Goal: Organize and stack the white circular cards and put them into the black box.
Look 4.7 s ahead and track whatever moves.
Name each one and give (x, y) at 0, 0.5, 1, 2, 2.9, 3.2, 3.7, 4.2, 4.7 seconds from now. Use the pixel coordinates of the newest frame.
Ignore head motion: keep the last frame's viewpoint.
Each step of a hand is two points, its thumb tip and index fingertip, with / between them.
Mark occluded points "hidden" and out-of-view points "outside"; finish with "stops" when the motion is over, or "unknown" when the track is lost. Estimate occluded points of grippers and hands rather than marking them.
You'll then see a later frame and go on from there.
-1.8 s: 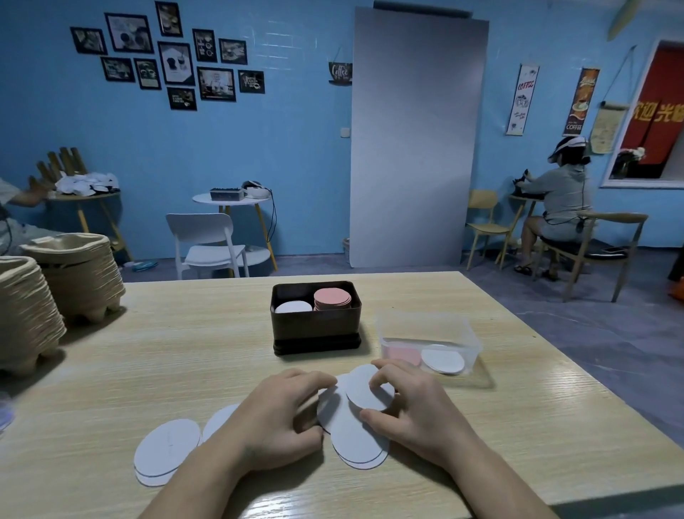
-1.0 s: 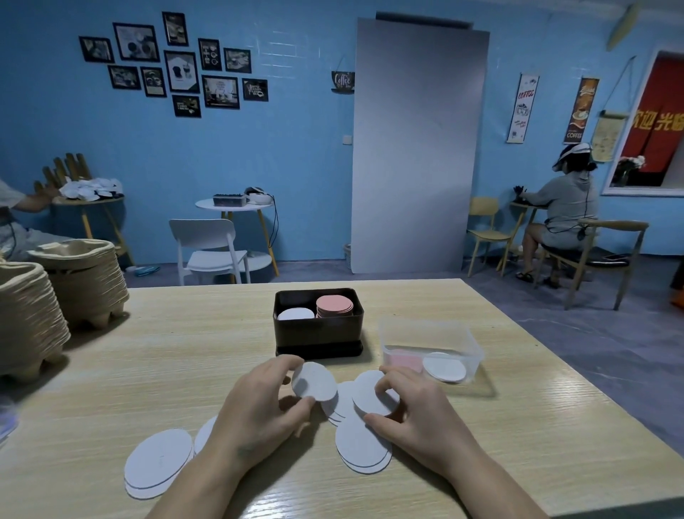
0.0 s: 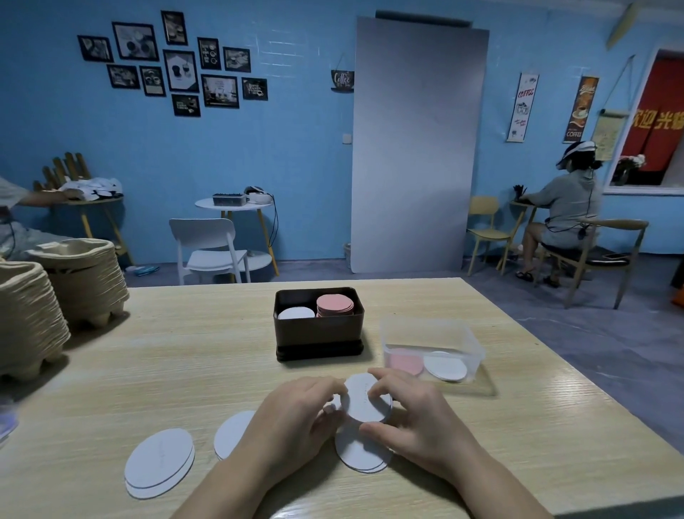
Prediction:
white circular card: (361, 445) (361, 445) (361, 445) (337, 401) (354, 398) (363, 393) (366, 396) hidden hidden
left hand: (339, 414)/(343, 397) (343, 418)/(347, 389) (345, 407)/(343, 365) (344, 413)/(341, 376) (353, 424)/(352, 380) (346, 419)/(344, 394) (341, 413)/(345, 388) (343, 413)/(344, 386) (326, 414)/(329, 379)
right hand: (363, 427)/(377, 403) (361, 431)/(375, 405) (366, 416)/(387, 400) (365, 420)/(386, 403) (360, 433)/(363, 394) (363, 424)/(374, 399) (364, 426)/(380, 403) stops

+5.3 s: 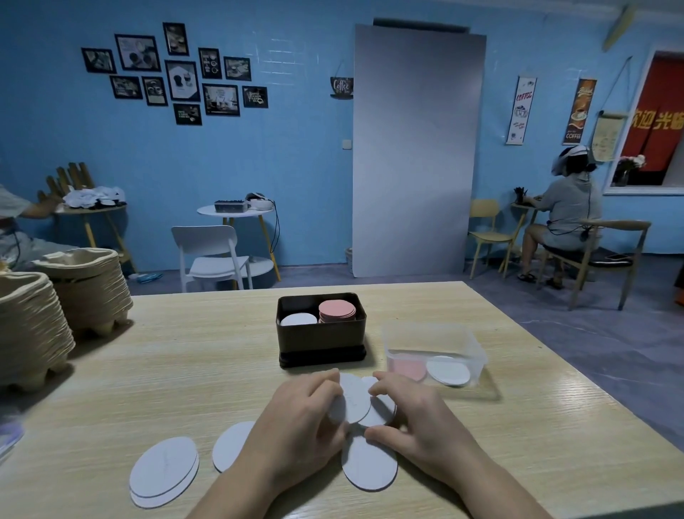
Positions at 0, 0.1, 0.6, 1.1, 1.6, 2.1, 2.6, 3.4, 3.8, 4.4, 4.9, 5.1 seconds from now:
stack of white circular cards: (377, 403) (376, 406) (367, 403) (368, 403) (368, 406) (363, 393) (322, 305) (295, 314) stops
white circular card: (348, 398) (357, 400) (364, 401) (368, 402) (368, 405) hidden hidden hidden hidden hidden hidden hidden
left hand: (347, 429)/(339, 406) (353, 430)/(342, 413) (354, 428)/(349, 388) (354, 426)/(352, 390) (357, 429)/(351, 386) (348, 413)/(344, 379) (286, 342)/(288, 320) (281, 344)/(285, 317) (280, 340)/(285, 316) (289, 336)/(291, 320) (327, 412)/(326, 401) (331, 428)/(329, 415)
right hand: (366, 434)/(371, 398) (364, 437)/(373, 406) (364, 433)/(383, 410) (366, 434)/(380, 407) (364, 437)/(378, 411) (356, 420)/(376, 398) (316, 319)/(332, 309) (285, 324)/(297, 313) (294, 323)/(297, 309) (332, 312)/(337, 315) (356, 408)/(358, 404) (362, 451)/(370, 431)

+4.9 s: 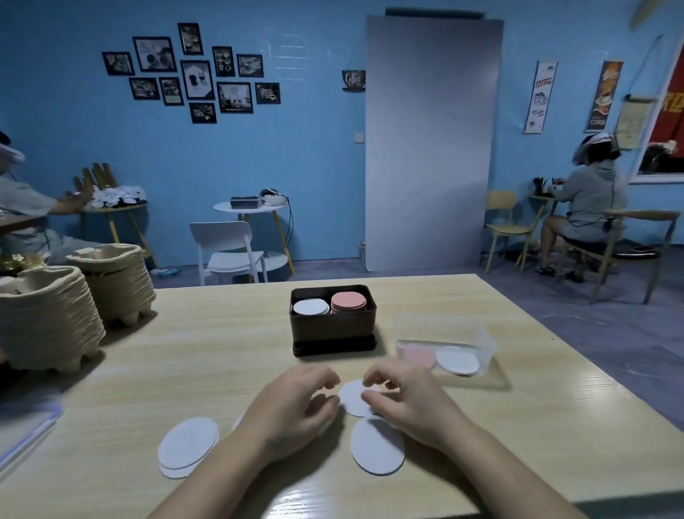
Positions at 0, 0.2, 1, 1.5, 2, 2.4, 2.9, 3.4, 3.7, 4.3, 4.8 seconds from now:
white circular card: (377, 445) (377, 445) (382, 421) (391, 385) (390, 386) (386, 394) (377, 394) (373, 391) stops
white circular card: (359, 398) (359, 398) (359, 398) (360, 387) (342, 378) (360, 387) (372, 391) stops
left hand: (339, 397)/(337, 387) (342, 412)/(341, 401) (346, 402)/(344, 389) (356, 401)/(361, 381) (350, 392)/(339, 369) (362, 409)/(351, 386) (369, 418)/(365, 377) (363, 412)/(359, 387) (371, 413)/(358, 385) (363, 414)/(360, 390) (367, 411)/(367, 389)
right hand: (366, 394)/(368, 391) (371, 434)/(380, 416) (379, 439)/(382, 407) (379, 397)/(399, 382) (381, 401)/(398, 384) (372, 413)/(380, 381) (373, 417)/(386, 392) (374, 414)/(390, 393) (377, 417)/(386, 394) (375, 415)/(383, 389) (373, 413)/(385, 394)

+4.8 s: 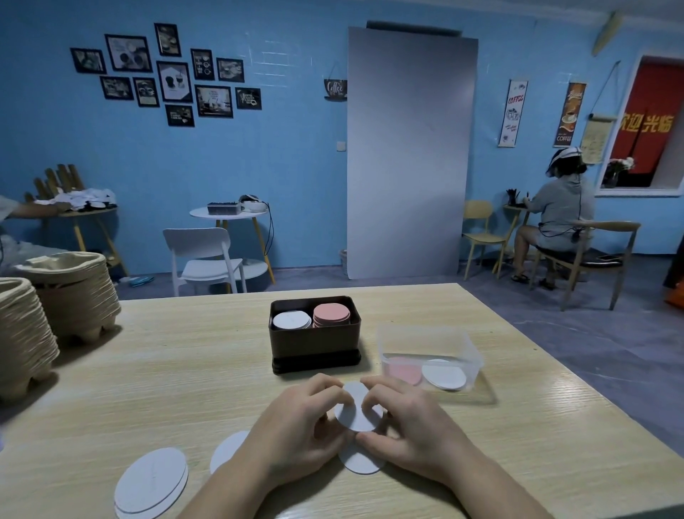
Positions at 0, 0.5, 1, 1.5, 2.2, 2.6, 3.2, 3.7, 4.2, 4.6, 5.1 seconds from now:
white circular card: (358, 407) (371, 394) (373, 394) (372, 397) (367, 405) (370, 397) (361, 403) (346, 400) (298, 412) (300, 411) (311, 396)
white circular card: (362, 452) (362, 452) (358, 444) (317, 398) (339, 415) (346, 401) (358, 401) (346, 399) hidden hidden hidden
white circular card: (231, 453) (231, 453) (231, 453) (231, 453) (231, 453) (231, 453) (231, 453) (231, 453) (231, 453) (189, 472) (226, 434)
white circular card: hidden hidden hidden hidden hidden hidden hidden hidden hidden (227, 470) (252, 437)
left hand: (352, 433)/(352, 409) (349, 438)/(337, 406) (360, 461)/(348, 422) (327, 412)/(304, 393) (340, 427)/(328, 402) (338, 428)/(328, 394) (347, 430)/(341, 392) (333, 418)/(335, 378) (266, 432)/(267, 389) (236, 488)/(248, 413) (269, 448)/(270, 394)
right hand: (358, 436)/(371, 414) (372, 421)/(381, 404) (370, 419)/(385, 405) (371, 424)/(386, 410) (357, 435)/(355, 410) (364, 423)/(371, 411) (360, 430)/(373, 411) (341, 427)/(348, 399) (290, 447)/(306, 418) (293, 442)/(309, 414) (303, 424)/(317, 405)

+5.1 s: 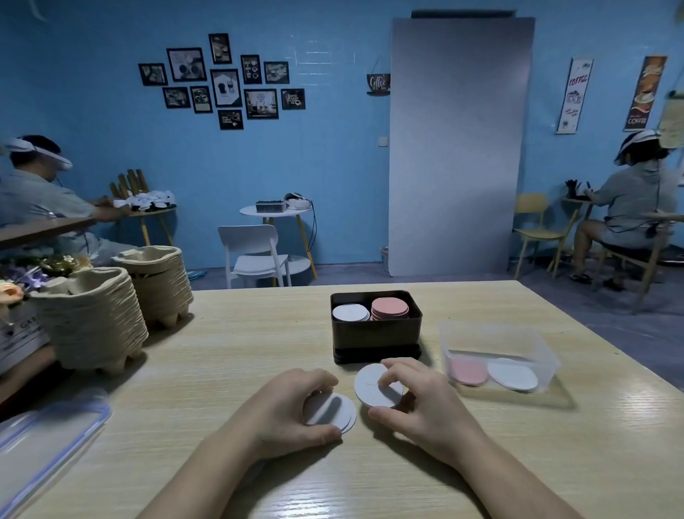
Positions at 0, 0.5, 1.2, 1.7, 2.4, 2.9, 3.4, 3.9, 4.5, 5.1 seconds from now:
white circular card: (379, 386) (375, 389) (382, 385) (370, 392) (367, 399) (375, 388) (381, 386) (375, 393) (369, 389) (367, 396)
white circular card: (326, 412) (345, 387) (364, 379) (375, 382) (372, 391) hidden hidden hidden hidden hidden
white circular card: (341, 418) (343, 408) (343, 408) (343, 408) (343, 408) (338, 410) (334, 389) (364, 386) (373, 383) (371, 391)
left hand: (342, 433)/(337, 382) (352, 423)/(341, 371) (348, 414)/(343, 374) (357, 420)/(350, 379) (357, 425)/(354, 381) (347, 429)/(341, 378) (339, 414)/(329, 371) (365, 420)/(358, 373) (357, 414)/(353, 376) (361, 421)/(355, 380)
right hand: (373, 413)/(385, 396) (367, 417)/(375, 390) (371, 410)/(378, 395) (366, 418)/(376, 394) (362, 428)/(374, 402) (369, 416)/(384, 395) (374, 411)/(390, 393) (367, 419)/(375, 400) (368, 417)/(379, 392) (363, 423)/(376, 400)

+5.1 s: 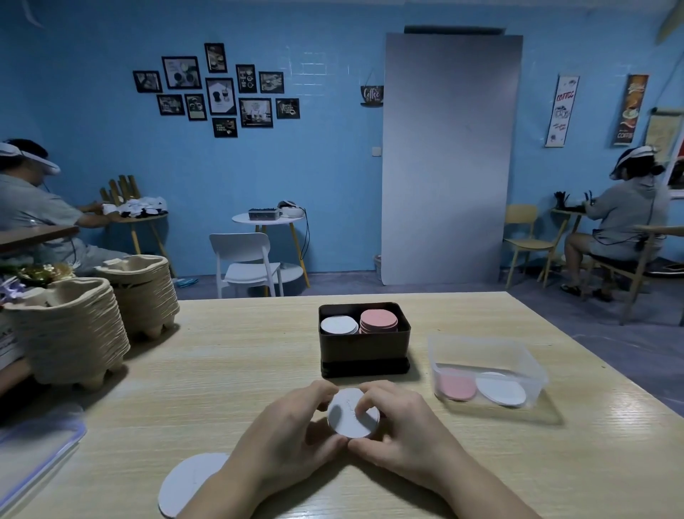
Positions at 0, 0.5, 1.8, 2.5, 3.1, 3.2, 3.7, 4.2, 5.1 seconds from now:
white circular card: (353, 413) (355, 371) (338, 319) stops
pair of white circular cards: (192, 484) (192, 484) (192, 484) (192, 484) (220, 473) (249, 460) (339, 417) (346, 408) (365, 396)
left hand: (346, 439)/(340, 397) (336, 397)/(335, 368) (324, 356)/(329, 323) (274, 416)/(275, 404) (240, 483)/(241, 427) (268, 470)/(268, 415) (353, 434)/(342, 386) (365, 431)/(354, 387) (355, 421)/(348, 392)
right hand: (348, 442)/(362, 417) (352, 398)/(366, 377) (327, 329)/(341, 316) (330, 429)/(334, 425) (329, 436)/(335, 431) (334, 428)/(337, 424) (371, 408)/(367, 404) (354, 428)/(354, 406) (363, 422)/(366, 393)

